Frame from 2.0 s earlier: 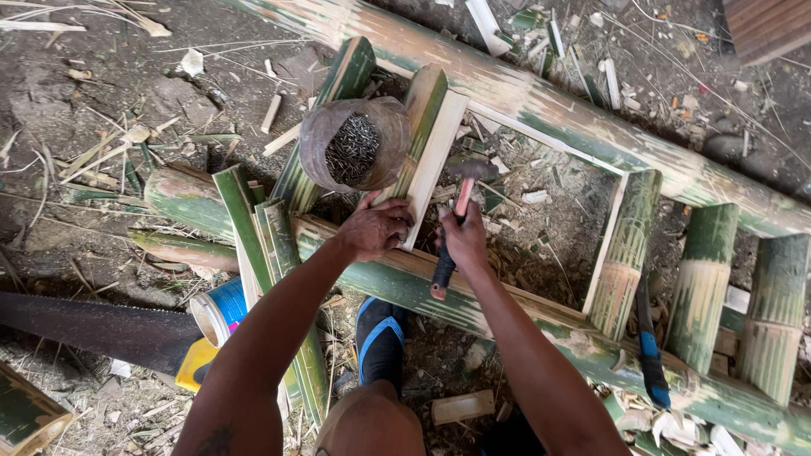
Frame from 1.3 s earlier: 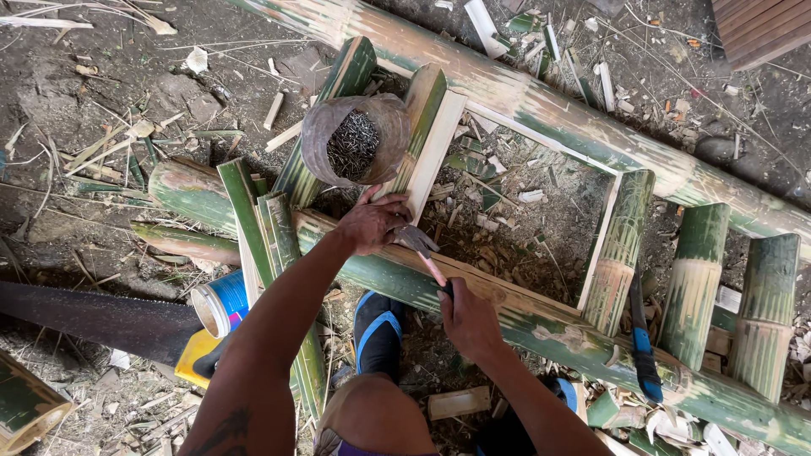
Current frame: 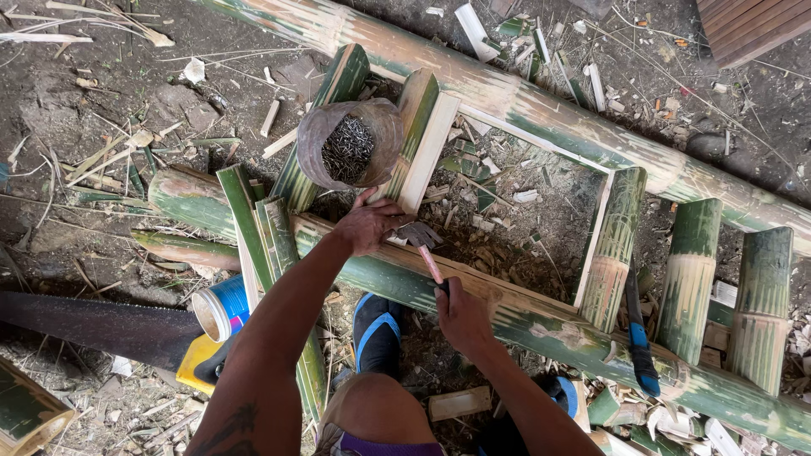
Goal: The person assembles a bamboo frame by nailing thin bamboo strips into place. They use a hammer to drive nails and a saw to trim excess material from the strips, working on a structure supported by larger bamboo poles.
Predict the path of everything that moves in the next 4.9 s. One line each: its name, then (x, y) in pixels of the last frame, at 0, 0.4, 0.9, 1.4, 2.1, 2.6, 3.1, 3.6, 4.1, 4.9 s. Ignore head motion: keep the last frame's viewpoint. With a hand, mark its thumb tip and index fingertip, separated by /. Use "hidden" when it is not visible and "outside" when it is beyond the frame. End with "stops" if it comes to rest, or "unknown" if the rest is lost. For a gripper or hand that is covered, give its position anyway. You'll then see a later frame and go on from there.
claw hammer with pink and black handle: (435, 271) (437, 272) (432, 270) (438, 258) (448, 268) (437, 260) (436, 226) (443, 223) (480, 187) (482, 134)
left hand: (392, 239)/(417, 220) (390, 239)/(413, 229) (388, 240)/(407, 223) (385, 225)/(408, 213) (388, 221)/(407, 208) (385, 226)/(408, 204) (361, 152)/(358, 148) (361, 140)/(356, 143) (454, 121)/(461, 113) (448, 105)/(447, 102)
right hand: (438, 291)/(446, 293) (439, 293)/(447, 295) (437, 289)/(443, 290) (440, 285)/(444, 284) (443, 283)/(449, 278) (439, 279)/(448, 279) (432, 248)/(437, 255) (438, 241)/(439, 253) (473, 198)/(471, 211) (480, 150)/(484, 152)

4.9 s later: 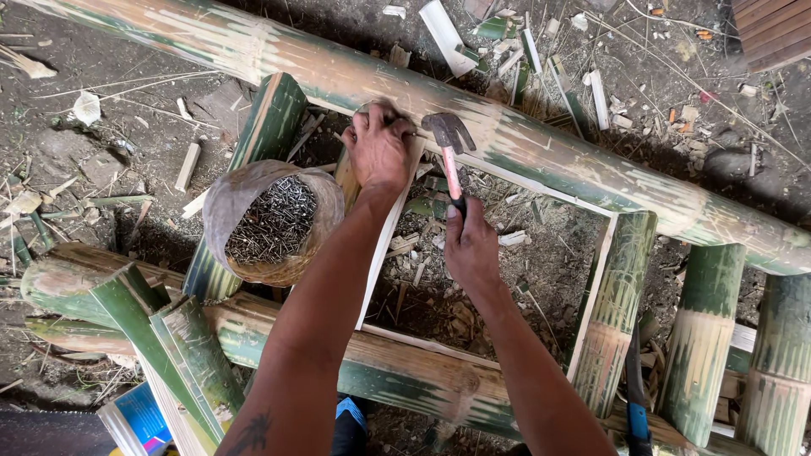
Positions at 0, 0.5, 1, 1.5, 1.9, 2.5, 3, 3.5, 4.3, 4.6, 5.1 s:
claw hammer with pink and black handle: (454, 185) (446, 184) (466, 203) (445, 180) (447, 175) (424, 230) (428, 246) (434, 254) (427, 258) (427, 253) (422, 247)
left hand: (411, 141)/(409, 137) (411, 144)/(405, 131) (404, 194)/(399, 151) (395, 195)/(401, 153) (399, 193)/(400, 153) (334, 225)/(335, 214) (294, 192)/(290, 207) (346, 213)/(343, 213) (366, 201)/(365, 176) (365, 204)/(363, 173) (356, 242)/(355, 226)
right hand: (452, 208)/(458, 206) (448, 211)/(450, 213) (462, 227)/(464, 221) (447, 204)/(448, 201) (442, 191)/(442, 188) (419, 252)/(417, 247) (421, 272)/(417, 274) (426, 278)/(420, 282) (425, 289)/(422, 286) (418, 281)/(421, 277) (420, 283)/(422, 277)

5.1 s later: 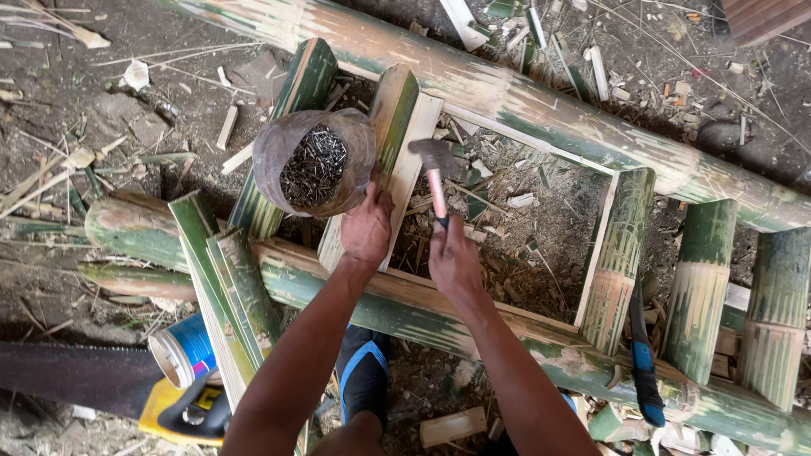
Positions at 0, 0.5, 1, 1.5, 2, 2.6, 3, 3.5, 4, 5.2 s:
claw hammer with pink and black handle: (440, 206) (432, 211) (472, 214) (472, 251) (484, 265) stops
bamboo strip, green with pale inner face: (260, 329) (260, 329) (260, 329) (257, 332) (302, 279) (426, 235) (419, 233) (415, 228) (413, 225) (451, 230)
left hand: (382, 199)/(381, 186) (382, 210)/(387, 202) (383, 209)/(382, 198) (274, 315)/(230, 293) (296, 294)/(280, 277) (423, 225)/(420, 203) (410, 231)/(409, 205) (414, 227)/(430, 218) (403, 268)/(422, 258) (462, 293)/(457, 262)
right hand: (439, 230)/(441, 227) (437, 231)/(441, 226) (466, 241)/(474, 237) (438, 256)/(442, 236) (386, 296)/(383, 282) (430, 236)/(429, 239) (420, 233)/(421, 235) (426, 232)/(422, 230) (456, 212)/(447, 213) (576, 282)/(582, 276)

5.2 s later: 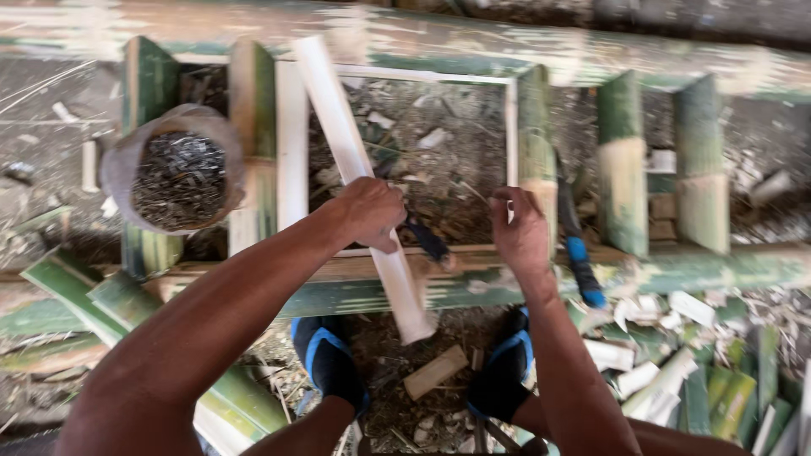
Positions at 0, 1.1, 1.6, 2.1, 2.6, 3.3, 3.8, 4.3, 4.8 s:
machete with blue and black handle: (573, 234) (601, 275) (589, 268) (635, 275) (651, 267) (666, 216) (606, 253) (611, 260) (600, 250)
bamboo strip, green with pale inner face: (364, 193) (536, 299) (538, 302) (590, 329) (625, 338) (652, 310) (586, 356) (575, 342) (434, 217)
left hand: (389, 252)/(376, 223) (585, 276)/(546, 279) (590, 279)/(546, 267) (573, 331)/(562, 311) (587, 349)/(588, 327) (593, 346)/(588, 330) (580, 346)/(575, 345) (587, 342)/(569, 309) (426, 244)/(465, 227)
right hand: (495, 202)/(500, 194) (607, 337)/(621, 319) (602, 334)/(609, 326) (633, 327)/(638, 327) (650, 318)/(658, 317) (669, 321)/(687, 315) (627, 314)/(643, 314) (640, 300)/(637, 303) (458, 270)/(465, 266)

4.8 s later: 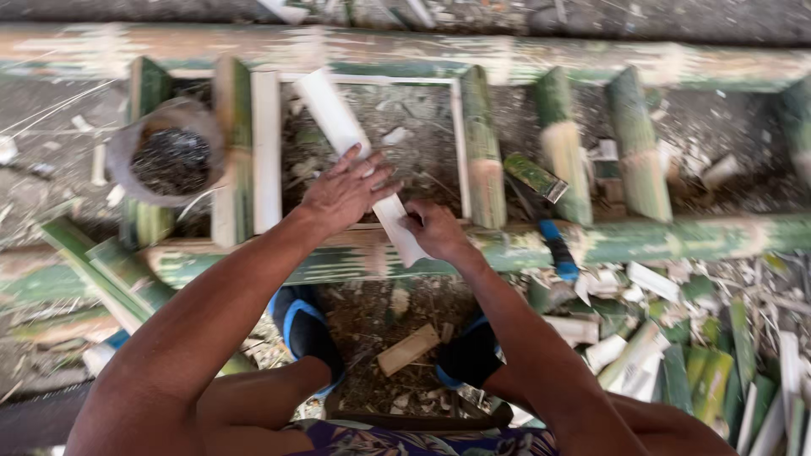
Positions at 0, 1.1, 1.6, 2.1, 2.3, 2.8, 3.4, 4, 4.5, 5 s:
claw hammer with pink and black handle: (380, 192) (380, 192) (375, 187) (358, 218) (352, 238) (335, 246) (333, 246) (337, 240) (334, 219) (320, 203)
bamboo strip, green with pale inner face: (365, 167) (290, 143) stops
left hand: (366, 197)/(398, 181) (206, 186)/(195, 165) (203, 152)/(211, 143) (287, 211)/(290, 206) (286, 224)/(289, 221) (286, 224)/(293, 216) (281, 217)/(296, 194) (268, 217)/(293, 186) (255, 189)/(270, 163) (207, 174)/(202, 158)
right hand: (402, 223)/(409, 221) (293, 193)/(306, 176) (363, 190)/(372, 168) (361, 236)/(362, 235) (353, 251)/(352, 244) (337, 265)/(338, 255) (337, 262)/(339, 254) (333, 258)/(338, 247) (334, 239)/(342, 232) (318, 212)/(320, 214)

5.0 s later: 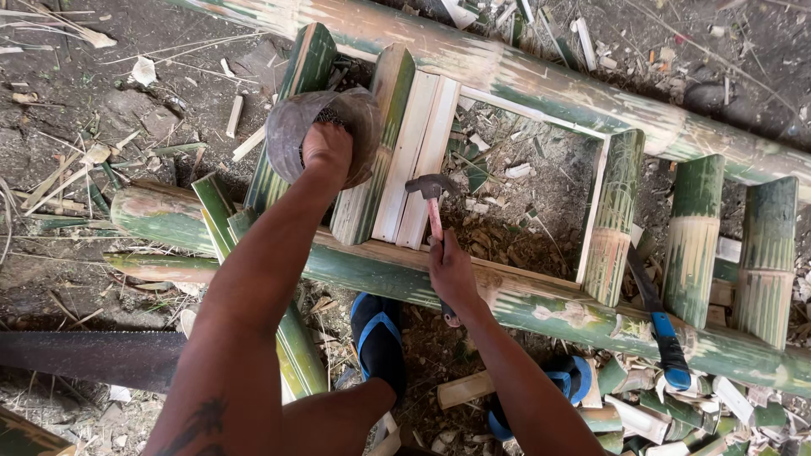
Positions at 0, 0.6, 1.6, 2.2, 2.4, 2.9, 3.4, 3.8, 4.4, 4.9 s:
claw hammer with pink and black handle: (437, 233) (466, 189) (497, 116) (484, 116) (467, 120) (493, 182) (482, 222) stops
green bamboo strip: (283, 310) (283, 310) (283, 310) (283, 310) (283, 310) (283, 310) (283, 310) (281, 315) (299, 303) (412, 192)
left hand: (331, 161)/(331, 143) (431, 118)/(438, 115) (443, 144)/(430, 98) (442, 150)/(426, 105) (442, 148)/(428, 104) (425, 173)/(415, 137) (251, 232)/(243, 213) (246, 249)/(242, 219) (281, 223)/(264, 205) (441, 58)/(443, 29)
right hand: (434, 242)/(433, 243) (460, 201)/(458, 200) (493, 137)/(493, 133) (476, 131)/(476, 126) (467, 141)/(472, 139) (493, 199)/(498, 194) (402, 237)/(397, 229) (377, 268)/(377, 258) (367, 280)/(365, 270) (411, 251)/(388, 234)

